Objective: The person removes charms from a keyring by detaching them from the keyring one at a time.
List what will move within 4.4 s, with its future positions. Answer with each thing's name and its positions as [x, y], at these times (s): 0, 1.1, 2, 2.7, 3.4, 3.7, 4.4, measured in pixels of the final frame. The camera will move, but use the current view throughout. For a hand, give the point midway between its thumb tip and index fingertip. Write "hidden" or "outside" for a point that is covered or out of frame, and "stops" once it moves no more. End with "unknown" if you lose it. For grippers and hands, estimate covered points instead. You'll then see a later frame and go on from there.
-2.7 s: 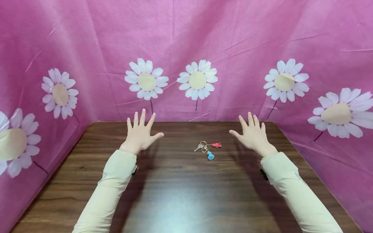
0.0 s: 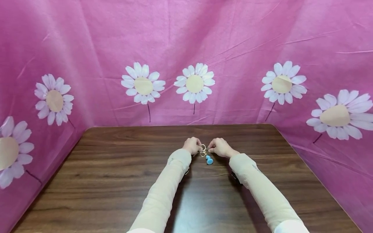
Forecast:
keyring with key and blue charm: [205, 154] [203, 151] [200, 149] [196, 158] [199, 165] stops
left hand: [205, 149] [204, 143] [201, 141] [201, 150] [203, 155] stops
right hand: [212, 151] [210, 146] [207, 142] [207, 153] [206, 156] stops

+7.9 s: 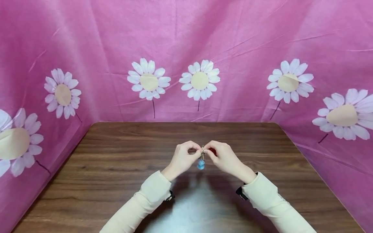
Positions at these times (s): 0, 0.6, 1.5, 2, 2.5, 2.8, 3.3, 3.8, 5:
left hand: [204, 151] [206, 153] [198, 148] [199, 147] [200, 146] [199, 144] [202, 145] [205, 149] [200, 147]

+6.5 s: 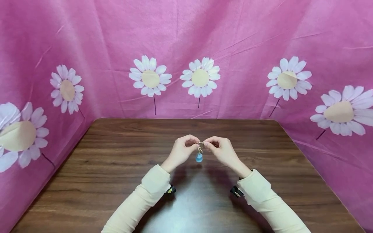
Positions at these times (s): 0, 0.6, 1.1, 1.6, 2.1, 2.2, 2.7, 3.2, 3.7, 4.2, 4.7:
keyring with key and blue charm: [200, 152] [199, 154] [195, 149] [189, 141] [190, 148] stops
red figure charm: hidden hidden hidden hidden [210, 146] [210, 144] [219, 139] stops
left hand: [203, 145] [202, 145] [198, 140] [191, 134] [192, 141] stops
right hand: [208, 145] [206, 147] [205, 143] [210, 142] [210, 147] [212, 146] [222, 143] [219, 142] [219, 141] [220, 139] [224, 132]

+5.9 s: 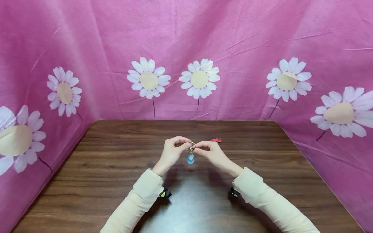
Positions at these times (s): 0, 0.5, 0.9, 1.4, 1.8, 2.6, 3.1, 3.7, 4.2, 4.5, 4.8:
keyring with key and blue charm: [191, 153] [192, 153] [194, 153] [192, 154] [197, 154] [200, 155] [200, 155] [201, 156] stops
left hand: [195, 144] [195, 144] [193, 143] [193, 144] [194, 146] [197, 146] [201, 147] [202, 148] [201, 149] stops

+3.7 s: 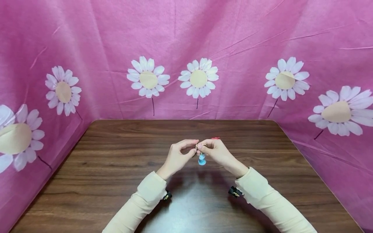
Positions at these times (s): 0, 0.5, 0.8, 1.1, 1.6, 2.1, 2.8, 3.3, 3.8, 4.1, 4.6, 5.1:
right hand: [201, 149] [200, 151] [200, 151] [200, 152] [200, 154] [200, 153] [202, 153] [201, 156] [203, 157] [205, 156] [204, 154] [201, 152]

